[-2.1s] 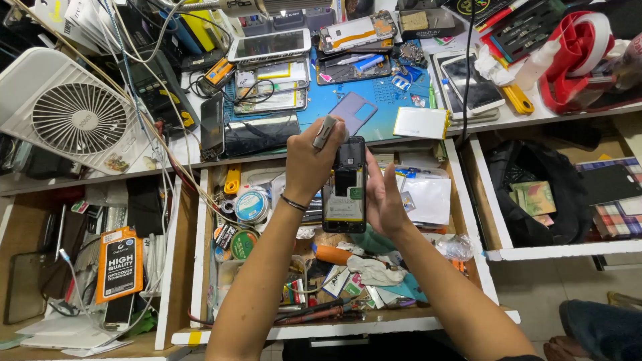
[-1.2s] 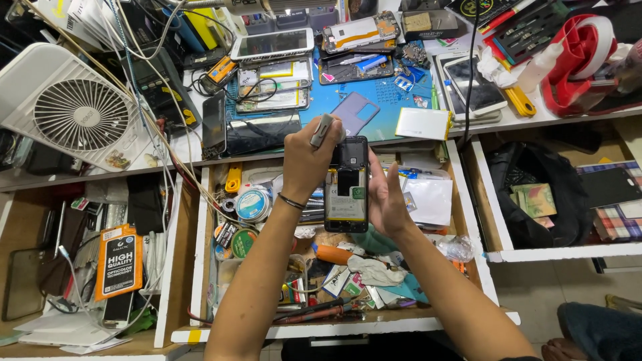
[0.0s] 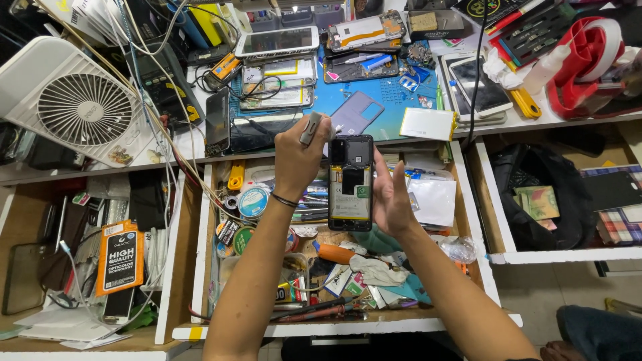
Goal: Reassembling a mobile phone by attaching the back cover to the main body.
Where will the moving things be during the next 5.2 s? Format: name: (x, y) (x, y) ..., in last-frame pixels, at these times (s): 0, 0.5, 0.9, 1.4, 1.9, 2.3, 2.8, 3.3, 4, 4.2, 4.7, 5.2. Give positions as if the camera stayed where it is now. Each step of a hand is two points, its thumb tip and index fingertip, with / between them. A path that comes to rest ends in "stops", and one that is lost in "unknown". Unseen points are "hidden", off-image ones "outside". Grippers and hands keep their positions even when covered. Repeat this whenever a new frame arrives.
grey glue tube: (313, 130) (320, 131) (313, 130) (307, 132) (307, 133) (307, 132) (308, 131) (309, 131) (307, 136) (309, 137) (312, 141) (313, 144)
left hand: (326, 120)/(329, 126) (333, 120)/(335, 127) (326, 118)/(329, 126) (321, 120)/(324, 127) (321, 122)/(324, 129) (321, 122)/(324, 128) (322, 120)/(325, 125) (323, 121)/(327, 127) (323, 126)/(326, 133) (324, 127)/(327, 134) (327, 132)/(329, 136) (329, 134)/(331, 139)
right hand: (406, 165)/(369, 145) (406, 164)/(369, 144) (407, 164)/(370, 145) (409, 163)/(371, 143) (412, 162)/(372, 143) (413, 164)/(371, 143) (414, 166)/(372, 144) (413, 165)/(370, 143) (419, 164)/(374, 141) (420, 163)/(376, 141) (422, 161)/(376, 140) (424, 159)/(379, 139)

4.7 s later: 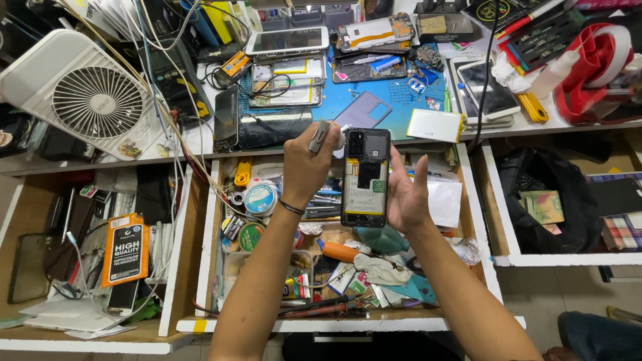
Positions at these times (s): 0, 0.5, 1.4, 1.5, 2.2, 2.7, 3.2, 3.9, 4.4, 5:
black phone body with exposed battery: (365, 178) (367, 176) (371, 175) (371, 175) (374, 172) (376, 171) stops
grey glue tube: (321, 138) (322, 141) (326, 148) (326, 148) (328, 154) (329, 157) (330, 160) (328, 156) (328, 155) (330, 163)
left hand: (336, 130)/(339, 134) (339, 132)/(340, 137) (340, 139)/(342, 145) (341, 140)/(343, 147) (344, 144)/(347, 150) (343, 148)/(347, 152) (347, 150)/(350, 154) (345, 149)/(348, 151) (344, 147)/(347, 151) (346, 155)/(349, 159)
right hand: (430, 161)/(384, 140) (432, 159)/(387, 139) (438, 157)/(390, 135) (438, 157)/(390, 135) (441, 156)/(394, 134) (441, 155)/(395, 134) (445, 154)/(398, 132) (444, 157)/(396, 136) (443, 154)/(395, 135) (447, 154)/(398, 131)

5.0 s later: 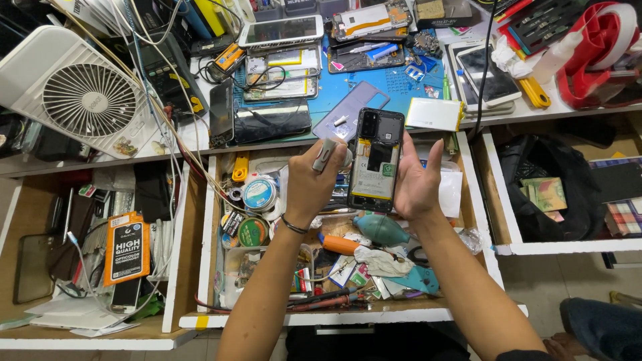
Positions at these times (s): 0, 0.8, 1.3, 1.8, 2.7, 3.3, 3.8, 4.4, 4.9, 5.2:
black phone body with exposed battery: (376, 160) (380, 158) (382, 157) (382, 158) (386, 154) (389, 153) stops
grey glue tube: (326, 156) (327, 165) (328, 170) (327, 172) (328, 180) (327, 186) (330, 191) (335, 193) (340, 193) (343, 194)
left hand: (342, 148)/(345, 151) (343, 156)/(347, 159) (347, 159)/(351, 162) (348, 163)/(350, 167) (347, 172)/(350, 172) (349, 178)/(351, 179) (350, 184)/(352, 185) (354, 184)/(357, 186) (358, 187)/(361, 188) (360, 187)/(363, 188)
right hand: (446, 143)/(396, 121) (450, 144)/(402, 124) (454, 142)/(406, 121) (454, 143)/(407, 122) (459, 141)/(410, 117) (461, 141)/(412, 114) (462, 140)/(413, 116) (463, 140)/(409, 118) (465, 141)/(417, 116) (465, 139)/(417, 114)

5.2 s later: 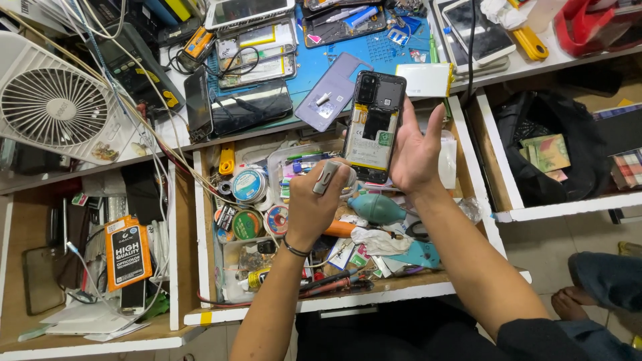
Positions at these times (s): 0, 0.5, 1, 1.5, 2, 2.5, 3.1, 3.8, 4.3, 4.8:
grey glue tube: (327, 178) (337, 177) (345, 178) (348, 178) (349, 177) (347, 174) (347, 170) (346, 167) stops
left hand: (344, 169)/(348, 169) (355, 170)/(358, 170) (363, 171)/(366, 173) (365, 171)/(369, 173) (366, 168)/(369, 172) (366, 166)/(369, 171) (365, 162)/(368, 165) (364, 158)/(369, 161) stops

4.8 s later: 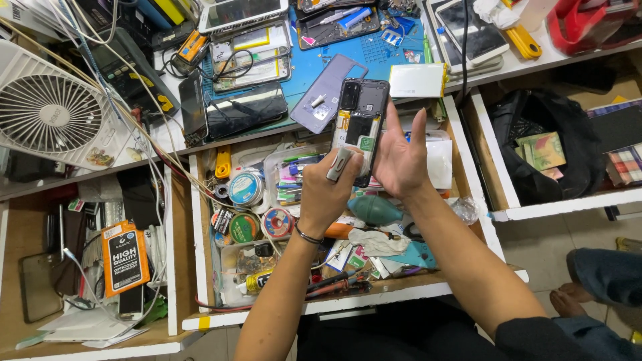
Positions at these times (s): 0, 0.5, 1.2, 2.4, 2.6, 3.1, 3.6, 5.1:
black phone body with exposed battery: (358, 132) (356, 133) (356, 134) (349, 139) (349, 140) (347, 140) (347, 141) (342, 145)
grey glue tube: (340, 164) (340, 162) (340, 161) (337, 153) (337, 151) (335, 149) (335, 150) (330, 137)
left hand: (358, 156)/(363, 159) (358, 151)/(363, 155) (356, 153)/(362, 154) (353, 143)/(357, 148) (354, 141)/(358, 145) (352, 139)/(357, 143) (351, 140)/(356, 146) (348, 127)/(353, 133)
right hand: (431, 110)/(382, 89) (428, 110)/(379, 90) (428, 111)/(377, 89) (419, 116)/(373, 96) (419, 115)/(371, 95) (416, 116)/(368, 95) (414, 117)/(368, 96) (410, 122)/(363, 105)

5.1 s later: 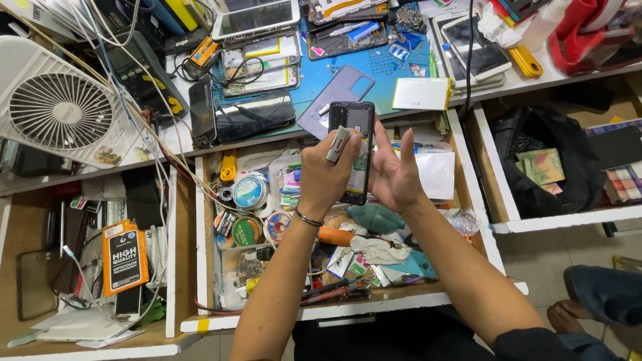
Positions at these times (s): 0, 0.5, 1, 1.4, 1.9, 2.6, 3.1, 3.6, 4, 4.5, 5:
grey glue tube: (339, 144) (339, 143) (340, 139) (339, 136) (340, 136) (337, 132) (337, 131) (336, 128) (335, 126) (334, 123) (332, 120)
left hand: (357, 135)/(361, 141) (357, 135)/(361, 141) (357, 130)/(360, 139) (355, 126)/(359, 133) (358, 127)/(360, 137) (355, 123)/(356, 134) (355, 121)/(357, 130) (354, 119)/(357, 125) (352, 116)/(357, 123) (353, 113)/(355, 120) (351, 109)/(354, 117)

